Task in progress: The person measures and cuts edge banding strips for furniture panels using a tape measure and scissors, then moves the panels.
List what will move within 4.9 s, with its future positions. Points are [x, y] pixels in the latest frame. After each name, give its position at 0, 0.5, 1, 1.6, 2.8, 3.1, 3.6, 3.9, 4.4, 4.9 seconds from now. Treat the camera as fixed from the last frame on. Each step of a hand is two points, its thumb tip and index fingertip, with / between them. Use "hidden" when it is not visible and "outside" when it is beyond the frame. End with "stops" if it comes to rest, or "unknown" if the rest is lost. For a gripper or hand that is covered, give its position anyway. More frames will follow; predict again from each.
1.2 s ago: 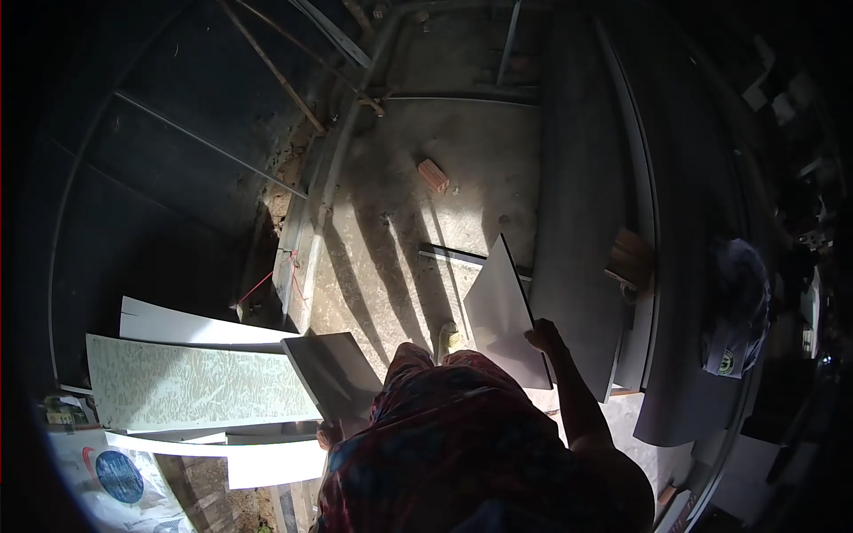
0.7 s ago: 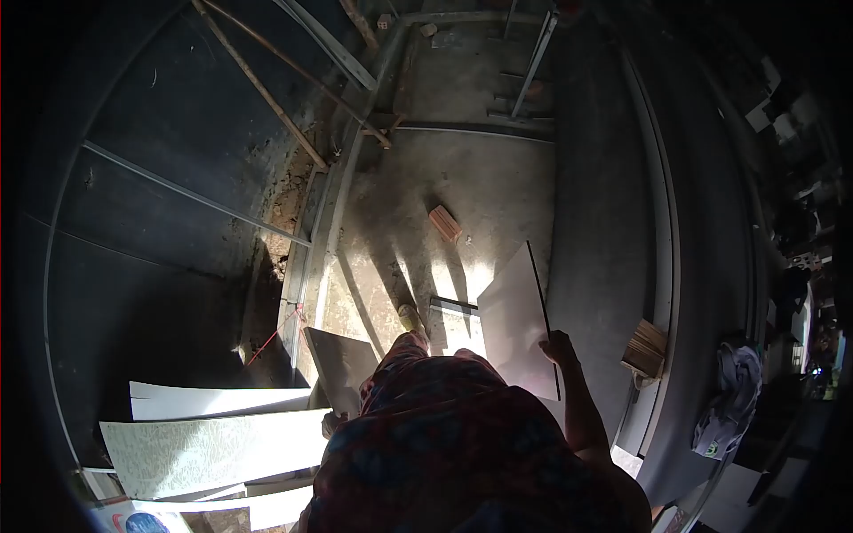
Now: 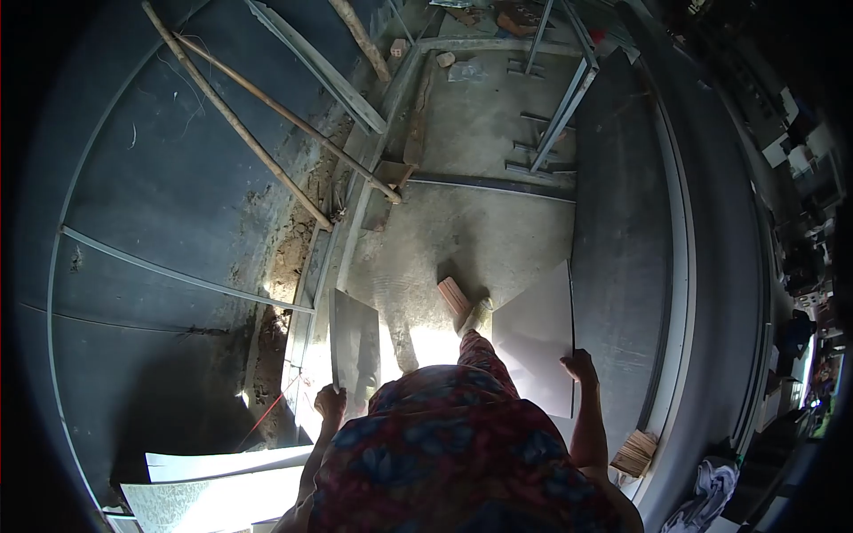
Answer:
white furniture panel: [536, 336] [553, 298] [566, 295] [585, 282] [610, 238] stops
glossy dark gray furniture panel: [355, 353] [395, 277] [431, 225] [478, 175] [568, 174] [573, 180] [579, 198] [573, 205] [594, 256] [604, 309]
left hand: [344, 389]/[333, 390] [380, 315]/[368, 317] [409, 256]/[390, 253] [449, 183]/[439, 179] [545, 166]/[538, 159] [549, 173]/[546, 167] [552, 182]/[552, 178] [558, 196]/[561, 192] [596, 248]/[602, 250] [537, 237]/[544, 233]
right hand: [562, 359]/[570, 359] [586, 298]/[591, 301] [606, 301]/[606, 301] [621, 269]/[621, 272] [653, 231]/[654, 232] [652, 222]/[660, 220] [566, 191]/[566, 190] [567, 213]/[566, 213] [589, 275]/[588, 273] [602, 321]/[602, 321]

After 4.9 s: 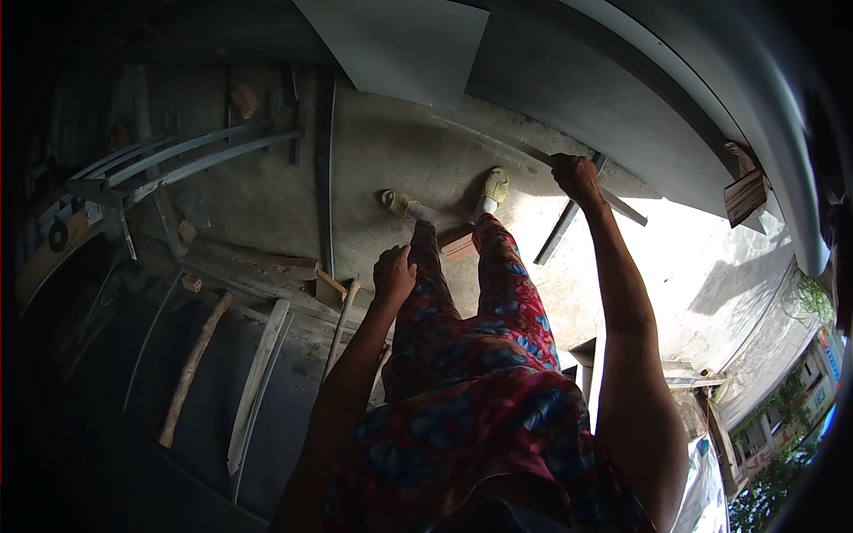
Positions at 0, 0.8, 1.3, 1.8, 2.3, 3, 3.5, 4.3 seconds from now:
glossy dark gray furniture panel: [540, 159] [553, 133] [551, 122] [547, 107] stops
left hand: [414, 266]/[406, 246] [427, 264]/[417, 251] [424, 257]/[414, 245] [418, 258]/[409, 248] [417, 246]/[409, 237] [400, 266]/[396, 262] [376, 269]/[381, 276] [417, 236]/[410, 236]
right hand: [556, 168]/[557, 164] [580, 129]/[578, 119] [582, 116]/[586, 103] [597, 106]/[601, 95] [596, 113]/[604, 88] [533, 159]/[535, 146] [453, 184]/[454, 171] [521, 199]/[522, 190]

